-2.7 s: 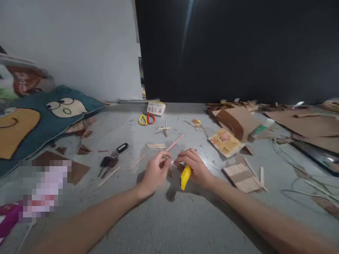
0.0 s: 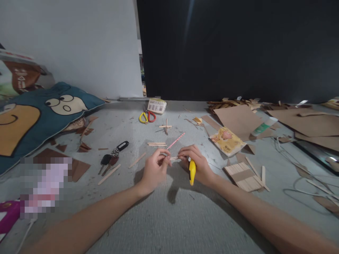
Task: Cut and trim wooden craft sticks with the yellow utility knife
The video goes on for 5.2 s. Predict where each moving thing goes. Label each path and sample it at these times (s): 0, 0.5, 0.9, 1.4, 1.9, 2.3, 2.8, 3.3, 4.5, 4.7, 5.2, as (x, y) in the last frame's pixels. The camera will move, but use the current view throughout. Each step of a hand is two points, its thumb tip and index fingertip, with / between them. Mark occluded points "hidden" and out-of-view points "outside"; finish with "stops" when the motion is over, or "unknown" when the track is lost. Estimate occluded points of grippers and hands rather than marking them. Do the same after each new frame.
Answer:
yellow utility knife: (192, 169) (189, 170) (192, 169) (199, 167) (212, 162) (209, 162) (200, 165) (198, 167) (200, 162) (196, 166) (196, 162)
wooden craft stick: (175, 159) (174, 161) (175, 161) (177, 160) (187, 159) (188, 161) (175, 163) (172, 162) stops
left hand: (171, 155)/(169, 156) (173, 160)/(173, 160) (173, 159)/(173, 160) (173, 158)/(172, 159) (175, 156)/(172, 158) (174, 158)/(174, 158) (169, 159)/(169, 162) (169, 159)/(168, 163) (169, 158)/(169, 162) stops
right hand: (181, 158)/(177, 158) (176, 162)/(176, 163) (178, 161)/(177, 163) (184, 157)/(180, 157) (200, 156)/(188, 154) (196, 154)/(186, 154) (180, 158)/(181, 159) (180, 164)/(177, 165) (180, 155)/(182, 160) (178, 161)/(177, 162) (177, 156)/(180, 161)

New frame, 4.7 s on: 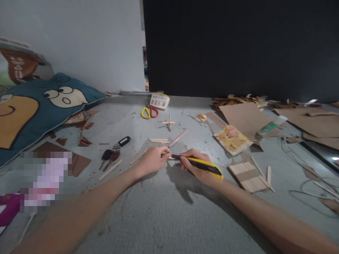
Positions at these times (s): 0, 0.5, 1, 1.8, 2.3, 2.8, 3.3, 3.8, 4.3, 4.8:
yellow utility knife: (200, 164) (200, 160) (199, 156) (194, 170) (182, 172) (179, 175) (178, 176) (181, 172) (201, 164) (206, 169)
left hand: (170, 154)/(171, 158) (171, 154)/(171, 157) (170, 153)/(172, 158) (168, 149)/(167, 145) (173, 155)/(172, 151) (174, 155)/(172, 151) (173, 156)/(173, 151) (173, 155)/(174, 152) (168, 158)/(176, 156) (169, 170)/(179, 163)
right hand: (181, 158)/(180, 159) (181, 154)/(183, 158) (180, 149)/(183, 154) (187, 156)/(177, 152) (178, 161)/(173, 161) (177, 164)/(174, 166) (178, 164)/(176, 169) (180, 161)/(176, 163) (189, 160)/(188, 156) (204, 159)/(202, 158)

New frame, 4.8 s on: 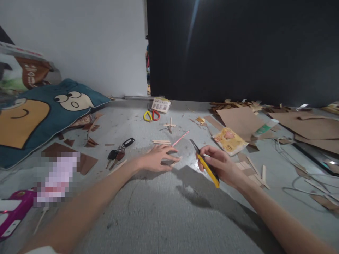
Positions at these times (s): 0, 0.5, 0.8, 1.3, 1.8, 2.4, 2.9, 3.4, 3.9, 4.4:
yellow utility knife: (206, 167) (195, 166) (193, 163) (190, 163) (190, 164) (188, 164) (188, 164) (188, 164) (188, 167) (195, 159)
left hand: (171, 170)/(180, 163) (173, 171)/(182, 154) (174, 172)/(181, 156) (175, 172)/(180, 154) (175, 172)/(179, 153) (174, 171)/(179, 154) (173, 171)/(179, 154) (173, 172)/(178, 154) (173, 172)/(178, 151) (173, 164)/(172, 152)
right hand: (204, 158)/(202, 157) (192, 169)/(189, 169) (192, 166)/(188, 158) (188, 165)/(182, 160) (188, 167)/(180, 165) (186, 168)/(180, 167) (186, 167)/(181, 167) (186, 168)/(180, 166) (186, 171)/(180, 167) (193, 161)/(192, 161)

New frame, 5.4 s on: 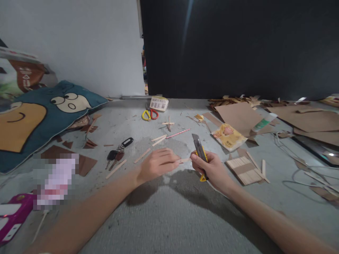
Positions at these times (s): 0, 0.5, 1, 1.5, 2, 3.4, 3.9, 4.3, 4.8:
yellow utility knife: (201, 155) (204, 152) (201, 155) (218, 162) (217, 158) (215, 155) (214, 148) (196, 137) (195, 147)
wooden craft stick: (184, 160) (187, 157) (173, 153) (177, 157) (177, 158) (180, 159) (174, 160) stops
left hand: (178, 166)/(178, 171) (180, 162)/(182, 165) (173, 154)/(169, 156) (179, 175)/(180, 160) (178, 174)/(176, 161) (191, 178)/(190, 161) (164, 169)/(176, 163) (166, 171)/(177, 171) (162, 172)/(176, 171)
right hand: (191, 154)/(196, 164) (192, 151)/(202, 162) (199, 152)/(194, 152) (198, 156)/(210, 158) (200, 149)/(205, 147) (199, 150)/(195, 146) (198, 146)/(192, 148) (179, 143)/(179, 146) (177, 154)/(178, 156)

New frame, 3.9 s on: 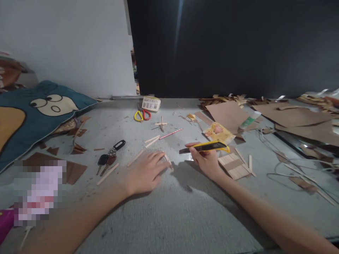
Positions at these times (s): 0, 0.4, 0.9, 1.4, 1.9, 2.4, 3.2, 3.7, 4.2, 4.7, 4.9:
yellow utility knife: (207, 147) (189, 138) (188, 148) (188, 148) (186, 147) (185, 145) (183, 142) (185, 142) (194, 146) (193, 166) (193, 166)
left hand: (159, 171)/(170, 164) (161, 172)/(172, 172) (156, 174)/(170, 172) (157, 174)/(170, 172) (158, 174)/(170, 173) (159, 174)/(170, 173) (159, 174)/(170, 171) (160, 174)/(171, 172) (167, 176)/(173, 166) stops
right hand: (191, 147)/(186, 148) (173, 145)/(173, 147) (171, 156)/(172, 157) (172, 155)/(173, 159) (172, 155)/(171, 159) (168, 154)/(171, 157) (168, 155)/(171, 156) (167, 149)/(171, 157) (174, 147)/(180, 147) (177, 160)/(173, 161) (177, 161)/(172, 160)

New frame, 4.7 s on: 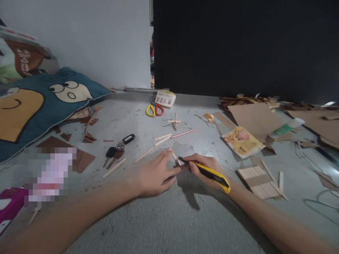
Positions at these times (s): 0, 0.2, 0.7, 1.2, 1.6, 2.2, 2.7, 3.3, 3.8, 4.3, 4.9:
yellow utility knife: (207, 172) (206, 172) (204, 176) (204, 175) (204, 175) (201, 172) (206, 162) (209, 157) (208, 156) (208, 165) (207, 172)
right hand: (189, 163)/(183, 163) (188, 164)/(182, 162) (188, 166)/(180, 166) (189, 166)/(181, 165) (188, 165)/(181, 165) (184, 164)/(182, 167) (186, 155)/(183, 161) (189, 152)/(183, 155) (189, 152)/(184, 158) (188, 157)/(182, 161) (187, 161)/(186, 163)

